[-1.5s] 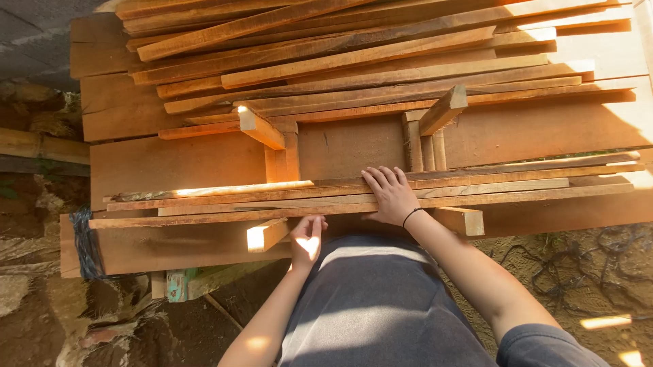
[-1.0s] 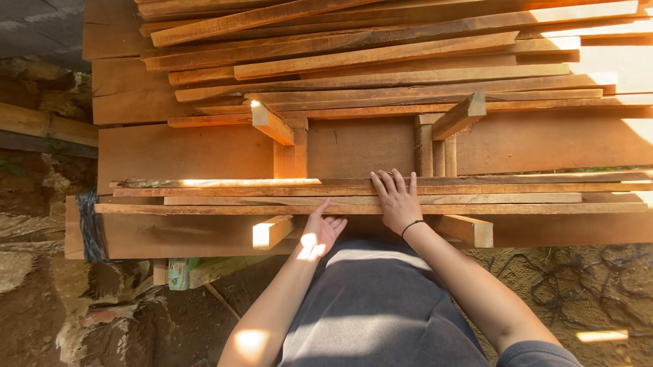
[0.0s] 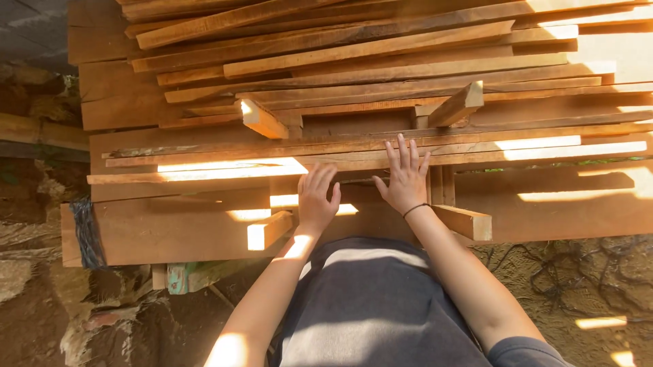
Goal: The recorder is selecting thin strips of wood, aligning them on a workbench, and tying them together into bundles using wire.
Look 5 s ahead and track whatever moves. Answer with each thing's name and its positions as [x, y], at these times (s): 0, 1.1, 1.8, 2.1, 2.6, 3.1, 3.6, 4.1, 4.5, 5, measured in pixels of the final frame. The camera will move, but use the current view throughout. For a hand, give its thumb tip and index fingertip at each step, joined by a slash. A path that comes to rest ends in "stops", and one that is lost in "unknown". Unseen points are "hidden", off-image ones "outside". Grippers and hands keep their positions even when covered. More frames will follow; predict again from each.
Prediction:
long thin wood strip with dark patch: [367, 165] [363, 224] [358, 213] stops
short reddish wood strip: hidden [355, 169] [355, 169] [355, 169] [355, 169] [355, 169] [356, 180] [350, 187] [351, 189] [349, 193]
left hand: [338, 184]/[338, 168] [328, 226]/[325, 210] [335, 195]/[322, 202] [330, 196]/[321, 202] [331, 220]/[323, 206] [337, 202]/[323, 186] [339, 200]/[326, 183] [332, 191]/[318, 183] [336, 188]/[324, 187] [333, 190]/[325, 192]
right hand: [376, 180]/[389, 141] [399, 218]/[400, 202] [379, 196]/[385, 195] [380, 194]/[391, 200] [384, 221]/[392, 200] [384, 202]/[389, 187] [381, 194]/[391, 171] [378, 189]/[390, 177] [375, 188]/[387, 179] [373, 195]/[385, 188]

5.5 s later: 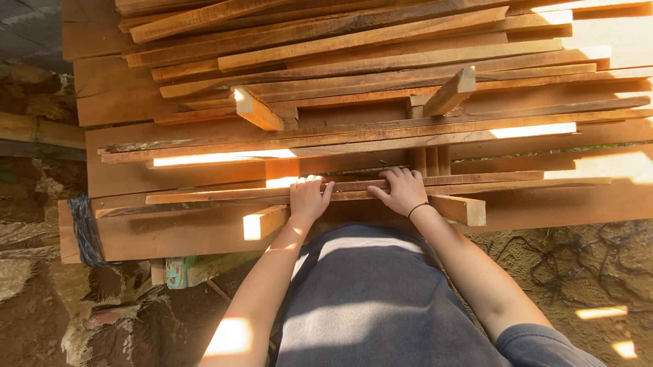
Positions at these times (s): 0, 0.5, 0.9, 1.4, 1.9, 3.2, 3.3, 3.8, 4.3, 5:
short reddish wood strip: [347, 187] [347, 190] [347, 190] [347, 190] [349, 187] [346, 200] stops
pale wood strip: [364, 146] [365, 151] [364, 153] [365, 153] [368, 147] [361, 154] [361, 158] [363, 172] [362, 188] [361, 187]
left hand: [333, 185]/[323, 184] [328, 171]/[326, 149] [326, 166]/[325, 150] [325, 166]/[324, 151] [339, 183]/[324, 186] [331, 175]/[320, 154] [332, 176]/[319, 154] [331, 172]/[322, 169] [324, 176]/[318, 186] [326, 176]/[317, 185]
right hand: [372, 188]/[383, 176] [379, 163]/[382, 144] [380, 162]/[381, 145] [380, 162]/[382, 146] [369, 186]/[382, 179] [367, 175]/[377, 151] [369, 175]/[378, 153] [369, 172]/[377, 165] [366, 177]/[370, 178] [367, 180]/[377, 182]

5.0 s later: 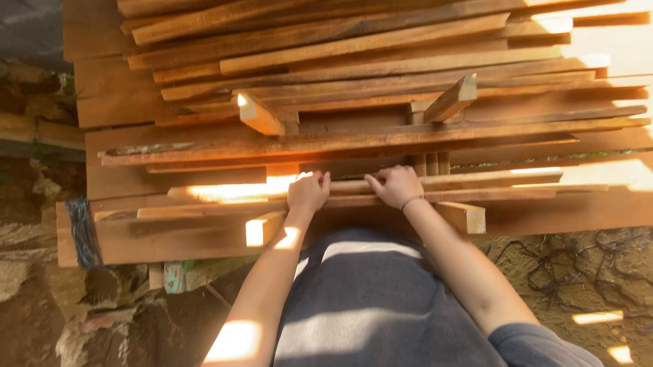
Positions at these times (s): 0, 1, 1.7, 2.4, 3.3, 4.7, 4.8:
brown wood strip with jagged end: [360, 155] [359, 164] [358, 167] [359, 168] [363, 182] [372, 190] [372, 191]
left hand: [327, 176]/[318, 185] [331, 172]/[321, 155] [331, 176]/[317, 163] [332, 180]/[318, 162] [332, 176]/[321, 181] [325, 176]/[319, 188] [329, 168]/[322, 179]
right hand: [368, 179]/[378, 182] [361, 175]/[375, 158] [372, 173]/[380, 157] [372, 174]/[380, 160] [362, 182]/[379, 177] [367, 186]/[373, 185] [369, 171]/[372, 157]

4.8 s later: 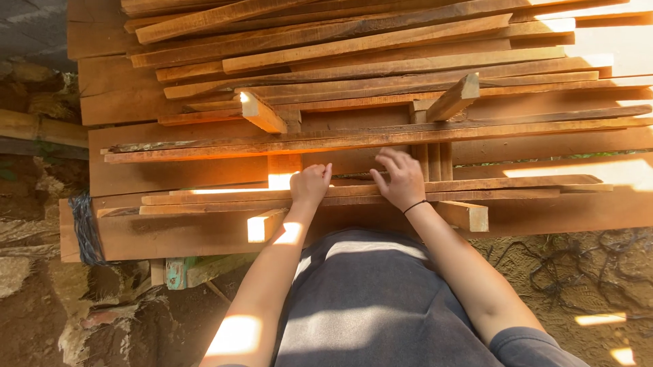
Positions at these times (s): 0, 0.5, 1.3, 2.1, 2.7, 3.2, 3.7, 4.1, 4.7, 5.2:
long orange wood strip: [375, 140] [374, 144] [373, 165] [380, 182] [380, 182] hidden hidden hidden hidden hidden
long brown tapered wood strip: hidden hidden [364, 145] [364, 145] [370, 170] [373, 172] [371, 176] stops
left hand: [330, 168]/[323, 179] [333, 169]/[316, 143] [327, 165]/[319, 167] [331, 173]/[323, 151] [340, 170]/[323, 166] [332, 167]/[321, 170] [328, 179]/[326, 172] [327, 168]/[320, 179] [332, 177]/[324, 171] [332, 192]/[326, 176]
right hand: [371, 171]/[374, 157] [367, 172]/[384, 140] [368, 167]/[378, 158] [370, 170]/[385, 146] [369, 166]/[387, 163] [376, 169]/[385, 166] [375, 183]/[381, 169] [363, 179]/[378, 172] [364, 184]/[369, 166] [362, 190]/[369, 172]

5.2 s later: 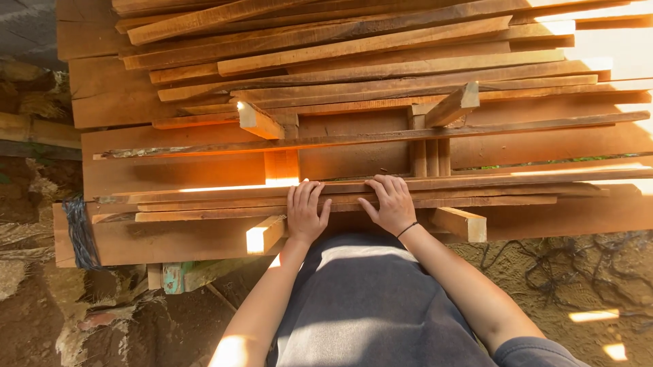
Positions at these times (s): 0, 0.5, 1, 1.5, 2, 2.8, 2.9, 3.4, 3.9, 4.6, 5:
slender orange wood strip: hidden hidden hidden hidden [364, 145] [358, 170] [357, 169] [359, 179] [361, 184] [361, 184] hidden
thin wood strip with bark edge: [369, 138] [369, 138] [369, 138] [369, 138] [375, 140] [376, 142] [376, 142] [376, 142] [379, 157] [373, 181] [376, 179]
left hand: [330, 200]/[324, 183] [334, 184]/[325, 183] [327, 169]/[322, 181] [332, 173]/[322, 149] [334, 173]/[330, 161] [339, 175]/[331, 164] [338, 172]/[330, 165] [335, 170]/[325, 178] [337, 174]/[328, 157] [335, 175]/[332, 175] [339, 181]/[331, 175]
right hand: [360, 198]/[367, 180] [362, 210]/[364, 177] [354, 210]/[362, 179] [366, 166]/[383, 137] [361, 151]/[365, 140] [367, 161]/[376, 158] [373, 163]/[384, 161] [371, 167]/[379, 164] [370, 152]/[383, 151] [371, 180]/[375, 168] [359, 201]/[373, 172]

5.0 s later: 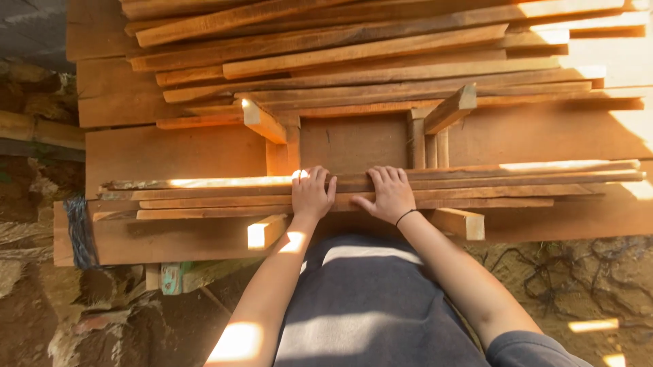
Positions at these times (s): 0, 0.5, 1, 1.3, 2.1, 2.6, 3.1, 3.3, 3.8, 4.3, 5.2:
short reddish wood strip: [346, 207] [353, 205] [359, 160] [353, 157] [362, 157] [347, 160] hidden hidden hidden hidden hidden
long brown tapered wood strip: [369, 188] [376, 184] [381, 143] [374, 141] [366, 138] hidden hidden hidden hidden hidden hidden
thin wood strip with bark edge: [371, 178] [377, 175] [381, 141] [373, 141] [362, 144] [364, 130] stops
dark tying wire strand: hidden hidden hidden hidden hidden hidden hidden hidden hidden [79, 255] [96, 204]
left hand: [335, 179]/[327, 174] [324, 202]/[325, 211] [312, 133]/[325, 159] [335, 142]/[329, 163] [351, 140]/[340, 122] [348, 126]/[341, 115] [201, 163]/[198, 158] [122, 202]/[119, 200] [69, 265]/[66, 262] [78, 259]/[73, 260] [122, 249]/[124, 248]
right hand: [355, 199]/[368, 171] [385, 212]/[377, 167] [389, 170]/[381, 123] [385, 168]/[377, 120] [383, 168]/[380, 124] [366, 160]/[379, 118] [238, 143]/[236, 134] [145, 188]/[140, 172] [100, 252]/[103, 245] [107, 250]/[111, 245] [78, 194]/[83, 198]

